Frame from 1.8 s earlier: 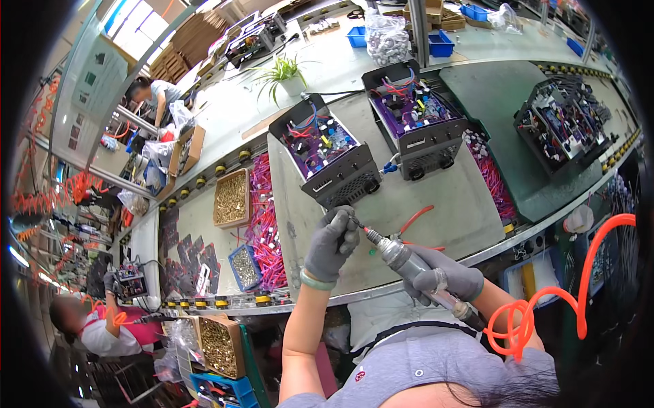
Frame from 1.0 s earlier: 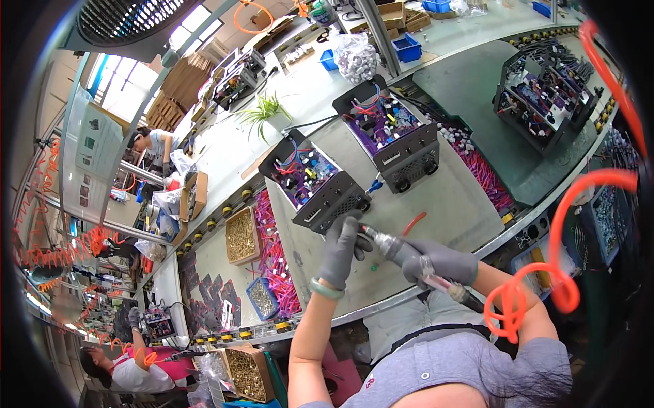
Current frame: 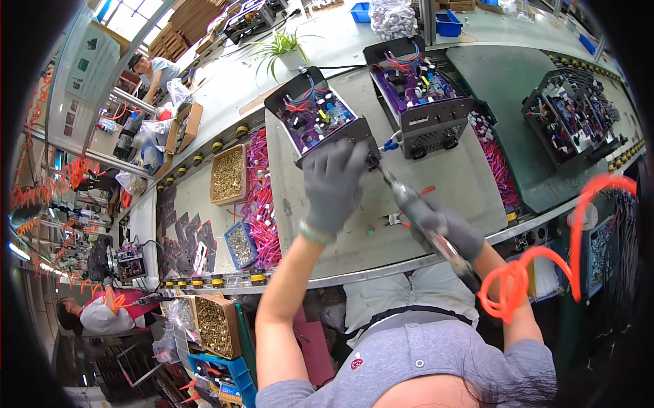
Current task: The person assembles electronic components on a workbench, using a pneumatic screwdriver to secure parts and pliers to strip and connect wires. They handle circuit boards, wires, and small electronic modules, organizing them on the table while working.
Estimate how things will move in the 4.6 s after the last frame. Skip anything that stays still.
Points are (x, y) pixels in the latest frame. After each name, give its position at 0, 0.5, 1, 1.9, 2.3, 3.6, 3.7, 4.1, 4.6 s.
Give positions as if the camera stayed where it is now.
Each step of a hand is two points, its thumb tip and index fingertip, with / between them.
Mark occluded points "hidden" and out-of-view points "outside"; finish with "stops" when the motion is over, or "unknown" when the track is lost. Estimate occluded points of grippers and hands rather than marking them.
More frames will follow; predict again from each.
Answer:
silver pneumatic screwdriver with orange hose: (427, 224) (432, 259) (444, 256) (450, 223) (437, 210) (437, 270) (436, 273) (434, 268) (450, 264)
left hand: (361, 163)/(360, 147) (358, 208)/(352, 202) (370, 185)/(382, 188) (391, 141)/(394, 139) (383, 125)/(392, 119) (339, 242)/(338, 230) (343, 242)/(341, 234) (348, 222)/(351, 222) (387, 189)/(395, 195)
right hand: (415, 216)/(405, 211) (420, 265)/(410, 242) (439, 260)/(417, 238) (443, 209)/(430, 211) (428, 189)/(419, 185) (428, 282)/(415, 253) (425, 284)/(413, 255) (427, 283)/(410, 251) (444, 282)/(425, 250)

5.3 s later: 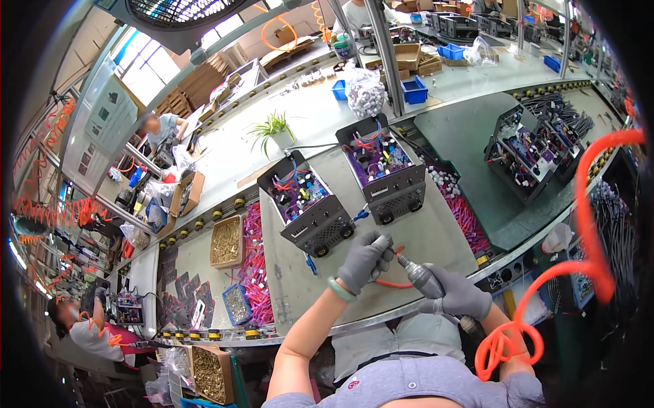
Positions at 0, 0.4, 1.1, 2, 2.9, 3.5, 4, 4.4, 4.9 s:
silver pneumatic screwdriver with orange hose: (434, 291) (430, 286) (453, 237) (592, 240) hidden hidden (597, 255) stops
orange-handled pliers: (388, 279) (388, 279) (388, 279) (388, 279) (416, 263) (433, 253) (422, 241) (413, 231) (528, 205)
gray work tray: (368, 230) (368, 230) (368, 230) (368, 230) (360, 245) (327, 255) (261, 238) (240, 255) (213, 278)
dark green work tray: (485, 163) (485, 163) (485, 163) (485, 163) (485, 163) (485, 163) (496, 158) (467, 175) (447, 201)
black chassis with purple circuit board: (306, 204) (306, 204) (306, 204) (306, 204) (312, 202) (276, 215) hidden hidden hidden
black chassis with purple circuit board: (383, 167) (383, 167) (380, 161) (382, 168) (389, 166) (350, 182) (221, 235) (207, 243) (192, 253)
black chassis with purple circuit board: (521, 155) (521, 155) (521, 155) (521, 155) (521, 155) (521, 155) (521, 155) (521, 155) (443, 185)
black chassis with purple circuit board: (554, 138) (554, 138) (554, 138) (554, 138) (554, 138) (554, 138) (554, 138) (554, 138) (516, 165)
left hand: (386, 233)/(388, 245) (388, 231)/(390, 243) (421, 171)/(415, 161) (410, 173)/(406, 163) (457, 217)/(456, 205) (434, 227)/(433, 227) (302, 245)/(297, 249) (369, 198)/(364, 178) (412, 182)/(414, 173)
right hand: (423, 304)/(419, 263) (421, 302)/(422, 263) (443, 222)/(438, 224) (596, 225)/(592, 225) (393, 289)/(388, 272) (438, 258)/(438, 244) (479, 201)/(483, 202) (412, 252)/(413, 241) (516, 195)/(534, 205)

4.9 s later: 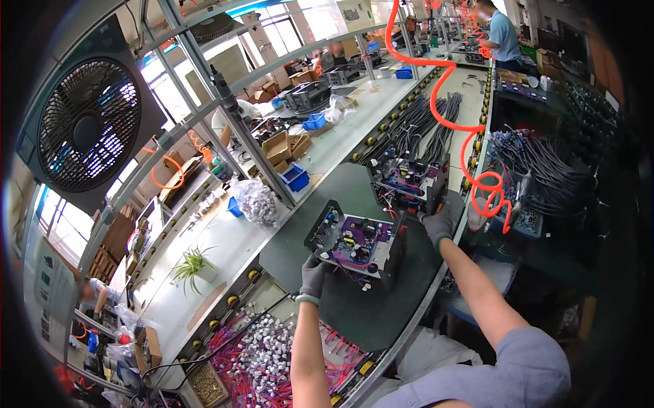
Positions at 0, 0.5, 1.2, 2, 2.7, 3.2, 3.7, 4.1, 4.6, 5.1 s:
orange-handled pliers: (437, 208) (419, 264) (400, 272) (359, 333) (360, 332) (360, 337) (358, 355) (344, 354) (340, 358) (347, 372)
dark green work tray: (368, 255) (334, 293) (322, 311) stops
black chassis with purple circuit board: (181, 403) outside stops
black chassis with purple circuit board: (356, 245) (293, 325) (288, 338) (291, 331) (289, 334) (283, 341) stops
black chassis with purple circuit board: (409, 186) (377, 239) (324, 256) stops
left hand: (330, 258)/(328, 249) (273, 341)/(262, 337) (310, 386)/(301, 382) (314, 354)/(314, 355) (318, 368)/(311, 359) (308, 371)/(302, 368) (312, 382)/(308, 375) (315, 368)/(310, 374) (320, 376)/(305, 374) (329, 371)/(331, 364)
right hand: (423, 208)/(444, 203) (400, 272)/(420, 249) (392, 286)/(389, 267) (369, 342)/(353, 332) (372, 341)/(354, 330) (369, 346)/(351, 335) (370, 362)/(349, 349) (354, 364)/(336, 348) (349, 365)/(331, 352) (343, 375)/(342, 386)

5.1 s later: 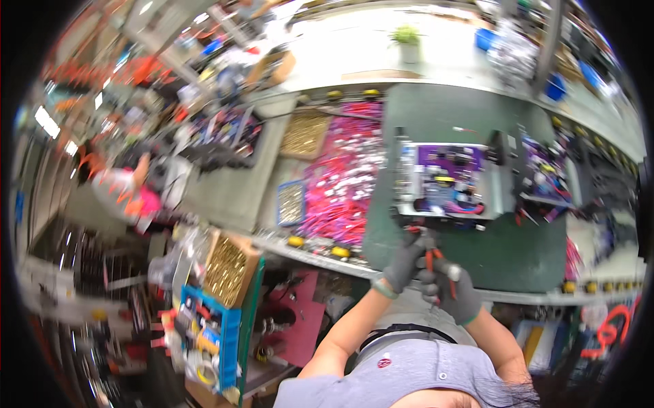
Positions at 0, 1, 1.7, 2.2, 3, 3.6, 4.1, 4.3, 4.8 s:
orange-handled pliers: (431, 256) (575, 250) (501, 261) (488, 241) (555, 251) stops
black chassis with purple circuit board: (448, 181) (448, 181) (448, 181) (448, 181) (433, 179) (494, 186) (483, 197) stops
black chassis with purple circuit board: (547, 176) (547, 176) (547, 176) (547, 176) (544, 194) (583, 204) stops
left hand: (425, 239)/(433, 235) (488, 236)/(493, 236) (509, 236)/(510, 238) (317, 235)/(318, 226) (396, 220)/(378, 190) (446, 222)/(437, 201) (409, 206)/(415, 185) (435, 169)/(440, 150) (450, 160)/(458, 151)
right hand: (438, 262)/(424, 266) (499, 242)/(498, 238) (511, 267)/(513, 252) (508, 248)/(510, 226) (549, 229)/(553, 225) (518, 141)/(514, 126) (503, 144)/(496, 138) (500, 146)/(496, 139) (505, 165)/(505, 163)

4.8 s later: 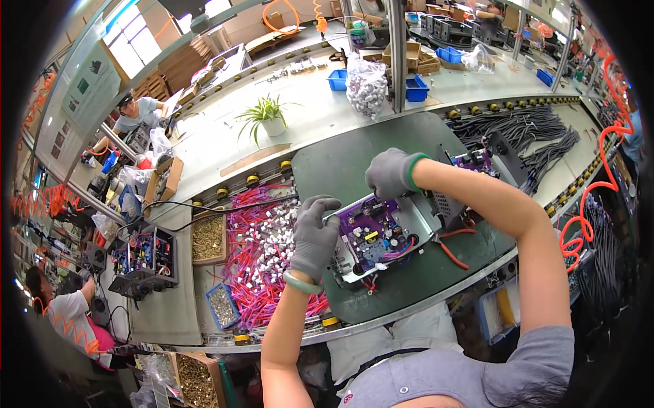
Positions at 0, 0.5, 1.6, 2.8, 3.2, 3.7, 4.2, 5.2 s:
left hand: (331, 217)/(335, 205) (333, 217)/(337, 207) (335, 217)/(336, 209) (377, 228)/(374, 222) (387, 223)/(381, 214) (353, 224)/(345, 212) (350, 226)/(347, 221) (348, 222)/(344, 214)
right hand: (385, 192)/(385, 189) (386, 194)/(387, 192) (382, 192)/(385, 192) (401, 225)/(397, 217) (399, 218)/(400, 215) (394, 218)/(397, 219) (400, 227)/(395, 221) (397, 229)/(393, 222)

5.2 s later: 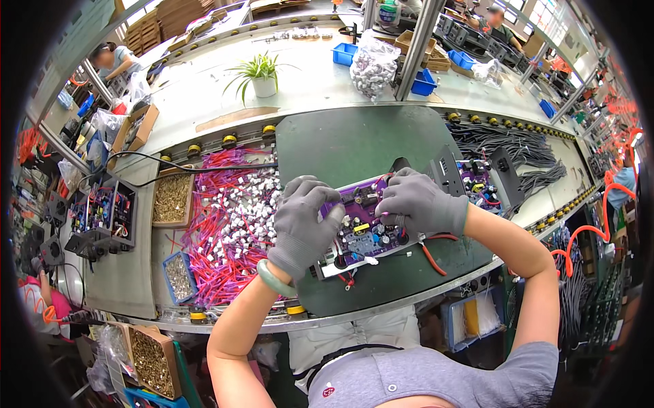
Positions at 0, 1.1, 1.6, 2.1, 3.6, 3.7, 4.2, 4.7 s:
left hand: (336, 207)/(334, 198) (385, 200)/(370, 200) (384, 193)/(370, 204) (358, 191)/(346, 196) (328, 216)/(309, 213) (329, 216)/(311, 213) (358, 290)/(354, 286) (352, 286)/(358, 278)
right hand: (387, 224)/(384, 216) (387, 211)/(390, 206) (388, 212)/(395, 206) (389, 204)/(396, 205) (381, 205)/(377, 203) (380, 203)/(376, 202) (393, 263)/(399, 246) (362, 270)/(363, 250)

